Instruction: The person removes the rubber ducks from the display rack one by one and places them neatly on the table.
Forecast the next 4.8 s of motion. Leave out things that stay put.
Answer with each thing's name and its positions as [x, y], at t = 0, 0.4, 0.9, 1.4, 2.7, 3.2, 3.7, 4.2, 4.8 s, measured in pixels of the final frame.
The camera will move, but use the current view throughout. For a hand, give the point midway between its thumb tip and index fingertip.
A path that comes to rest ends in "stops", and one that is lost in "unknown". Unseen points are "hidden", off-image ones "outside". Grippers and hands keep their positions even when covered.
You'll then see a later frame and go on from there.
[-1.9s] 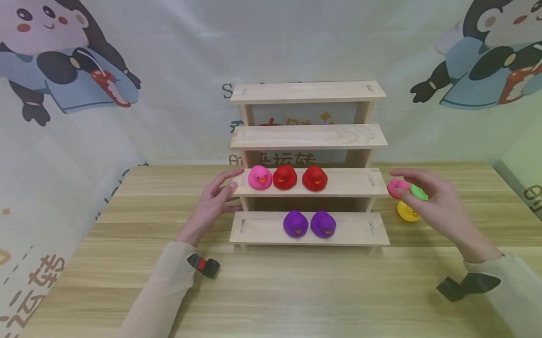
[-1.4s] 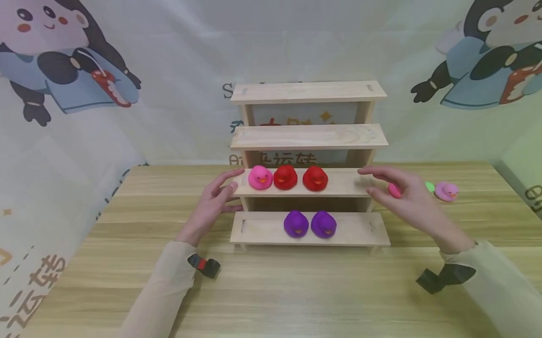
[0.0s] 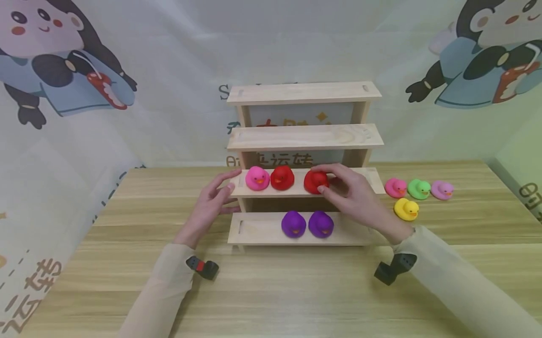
red rubber duck: [317, 182] [324, 183] [340, 183] [365, 179] [418, 190] [434, 202] [439, 208] [432, 208] [430, 208]
right hand: [306, 180] [314, 180] [329, 179] [352, 176] [403, 184] [415, 194] [420, 201] [415, 201] [412, 202]

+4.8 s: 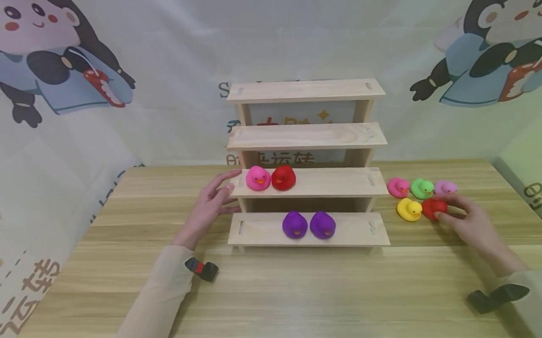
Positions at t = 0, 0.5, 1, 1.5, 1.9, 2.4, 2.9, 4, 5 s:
red rubber duck: [284, 177] [284, 177] [284, 177] [284, 177] [284, 177] [284, 177] [284, 177] [283, 176] [298, 187]
right hand: [415, 202] [416, 197] [405, 194] [388, 187] [366, 180] [332, 184] [305, 186] [276, 177] [289, 187]

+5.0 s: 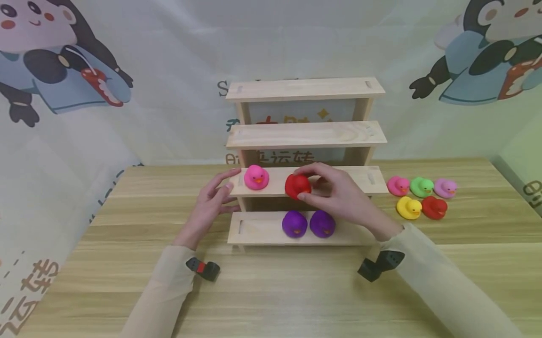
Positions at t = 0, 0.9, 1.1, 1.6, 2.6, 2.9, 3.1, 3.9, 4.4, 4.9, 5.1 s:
red rubber duck: [297, 186] [355, 196] [372, 195] [398, 196] [446, 213] [455, 213] [459, 213] [458, 207] stops
right hand: [289, 186] [344, 194] [360, 193] [385, 197] [426, 208] [435, 209] [440, 208] [442, 203] [439, 201] [430, 191] [417, 184]

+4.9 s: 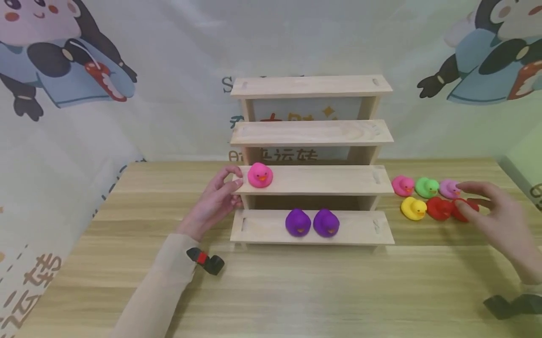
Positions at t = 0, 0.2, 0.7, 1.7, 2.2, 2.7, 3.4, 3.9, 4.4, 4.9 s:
pink rubber duck: [260, 176] [260, 176] [260, 176] [260, 176] [260, 176] [259, 176] [272, 188] [305, 197] [347, 205] [388, 213]
left hand: [238, 178] [239, 177] [239, 177] [237, 177] [237, 177] [238, 177] [237, 177] [220, 188] [228, 211] [239, 215]
right hand: [436, 192] [423, 185] [361, 174] [277, 183] [261, 172] [252, 174] [266, 187] [297, 196] [339, 203] [378, 211]

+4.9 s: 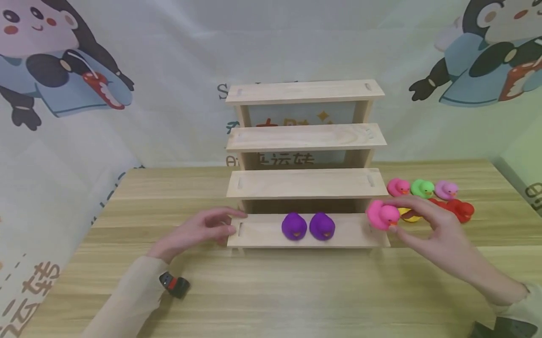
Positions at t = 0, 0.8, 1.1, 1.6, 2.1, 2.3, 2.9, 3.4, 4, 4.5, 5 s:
pink rubber duck: [383, 215] [408, 230] [410, 234] [416, 237] [420, 236] stops
right hand: [373, 213] [397, 227] [397, 229] [402, 230] [406, 231] [406, 231] [397, 227] [377, 221] [335, 218] [316, 221] [319, 221]

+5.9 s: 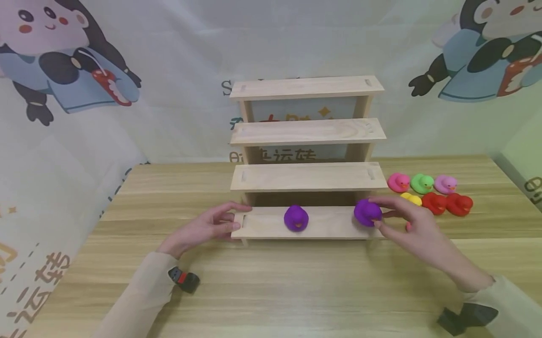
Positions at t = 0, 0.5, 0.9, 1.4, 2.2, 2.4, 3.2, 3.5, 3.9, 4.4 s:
purple rubber duck: [368, 213] [393, 207] [409, 205] [423, 205] [444, 210] [450, 214] [448, 227] stops
right hand: [359, 208] [385, 203] [399, 203] [412, 202] [431, 206] [434, 210] [436, 224] [436, 224] [438, 217] [429, 213]

